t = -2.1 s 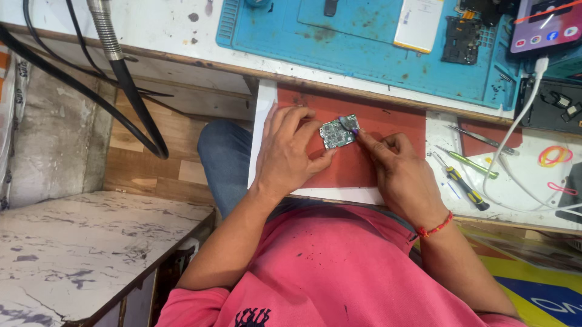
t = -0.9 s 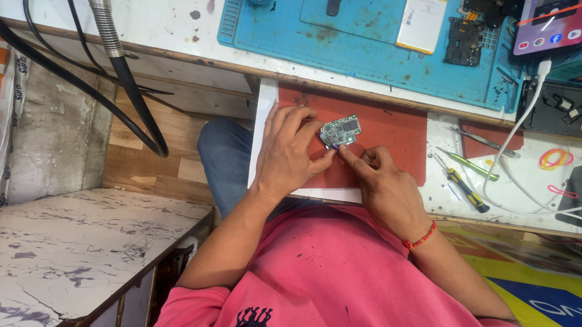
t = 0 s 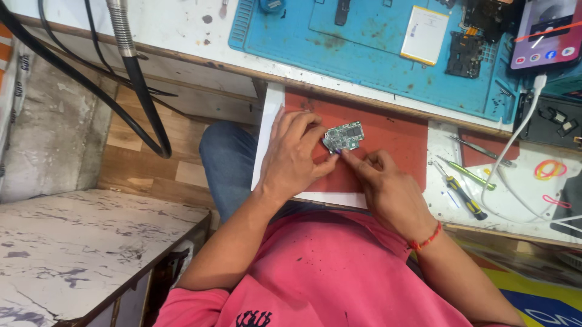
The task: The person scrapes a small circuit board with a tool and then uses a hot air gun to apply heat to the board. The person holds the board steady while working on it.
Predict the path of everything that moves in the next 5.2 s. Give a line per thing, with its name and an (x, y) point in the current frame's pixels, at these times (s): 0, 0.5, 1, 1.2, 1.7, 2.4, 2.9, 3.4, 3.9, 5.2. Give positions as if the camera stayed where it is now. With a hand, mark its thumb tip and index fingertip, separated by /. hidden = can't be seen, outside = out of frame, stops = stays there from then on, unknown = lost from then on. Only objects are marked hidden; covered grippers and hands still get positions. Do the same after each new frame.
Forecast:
small green circuit board: (344, 137) (344, 134) (344, 138) (346, 138) (342, 133) (344, 140) (343, 135) (362, 112) (361, 124) (338, 144)
small purple-handled cleaning brush: (336, 148) (346, 137) (357, 130) (352, 142) (358, 129) (358, 136) (354, 124) (354, 135) (376, 121) (340, 155)
left hand: (334, 156)/(323, 128) (335, 157)/(323, 125) (333, 158)/(323, 127) (336, 158)/(325, 131) (333, 154)/(323, 129) (337, 157)/(327, 128) (341, 178)/(333, 121) (344, 168)/(332, 114) (358, 140)/(346, 111) (332, 168)/(320, 138)
right hand: (373, 171)/(352, 144) (378, 168)/(358, 141) (378, 167)/(359, 139) (383, 174)/(363, 142) (387, 175)/(365, 141) (383, 170)/(363, 138) (381, 168)/(363, 138) (381, 172)/(361, 145) (393, 158)/(380, 133) (377, 185)/(357, 153)

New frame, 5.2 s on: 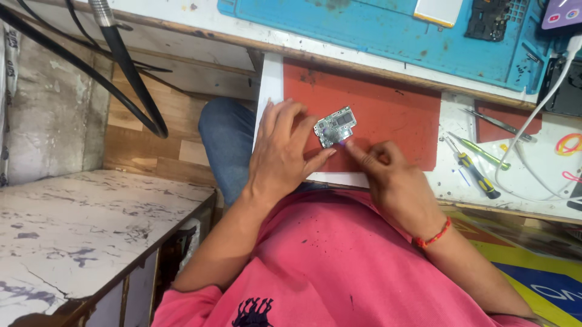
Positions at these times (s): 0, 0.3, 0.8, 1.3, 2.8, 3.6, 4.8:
small purple-handled cleaning brush: (337, 138) (348, 119) (340, 107) (332, 133) (346, 105) (340, 126) (340, 135)
right hand: (377, 169)/(356, 135) (374, 158)/(354, 130) (370, 157)/(348, 128) (366, 163)/(340, 133) (374, 155)/(348, 122) (374, 164)/(349, 130) (386, 170)/(357, 134)

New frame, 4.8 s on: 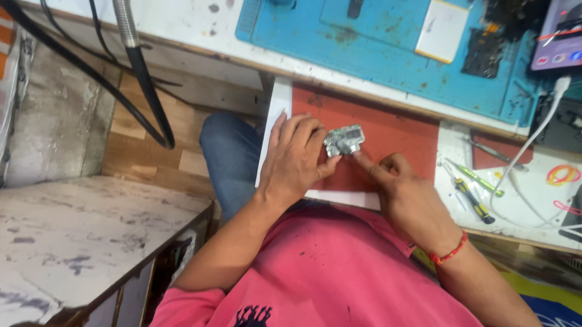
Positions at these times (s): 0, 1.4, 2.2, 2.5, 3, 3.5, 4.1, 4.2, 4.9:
small green circuit board: (345, 140) (344, 143) (354, 150) (355, 151) (351, 152) (351, 145) (350, 136) (346, 138) (346, 140)
small purple-handled cleaning brush: (346, 149) (340, 150) (361, 146) (369, 130) (367, 131) (358, 140) (353, 139) (359, 128) (354, 132)
left hand: (335, 157)/(323, 131) (336, 158)/(322, 132) (346, 173)/(331, 144) (346, 175)/(331, 146) (342, 174)/(328, 146) (342, 170)/(327, 143) (339, 159)/(327, 132) stops
right hand: (390, 184)/(363, 148) (373, 174)/(353, 147) (388, 184)/(368, 150) (390, 182)/(371, 144) (388, 183)/(368, 147) (383, 181)/(363, 152) (384, 170)/(365, 139) (383, 170)/(361, 138) (380, 169)/(359, 140)

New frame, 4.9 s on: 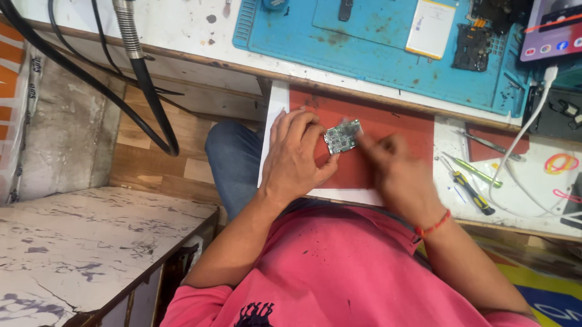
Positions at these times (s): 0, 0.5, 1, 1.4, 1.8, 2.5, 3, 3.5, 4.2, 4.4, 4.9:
small purple-handled cleaning brush: (351, 130) (343, 142) (340, 144) (341, 147) (347, 118) (355, 126) (357, 123) (351, 122) (357, 120) (347, 132) (352, 123)
right hand: (378, 166)/(356, 138) (377, 168)/(354, 135) (381, 167)/(359, 135) (379, 176)/(357, 142) (367, 164)/(354, 136) (366, 161)/(360, 135) (375, 166)/(358, 136) stops

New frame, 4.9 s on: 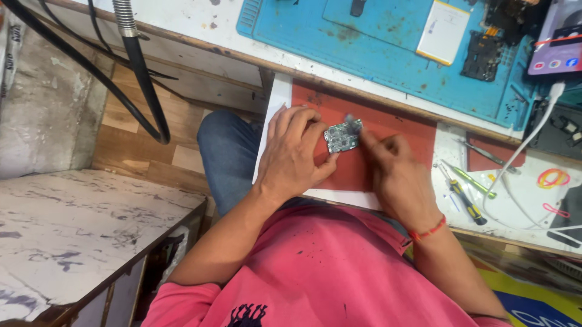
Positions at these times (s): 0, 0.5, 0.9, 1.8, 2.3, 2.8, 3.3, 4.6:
small purple-handled cleaning brush: (354, 125) (354, 126) (336, 148) (353, 126) (350, 132) (341, 139) (338, 147) (335, 145)

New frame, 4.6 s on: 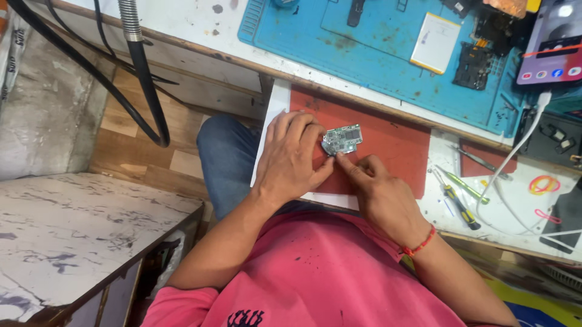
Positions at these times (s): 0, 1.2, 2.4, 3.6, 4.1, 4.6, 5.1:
small purple-handled cleaning brush: (334, 150) (349, 129) (353, 130) (350, 134) (352, 118) (350, 133) (339, 146)
right hand: (370, 175)/(347, 144) (367, 177)/(348, 145) (366, 175)/(351, 147) (366, 175)/(358, 147) (358, 171)/(347, 139) (372, 176)/(353, 145) (369, 177)/(352, 149)

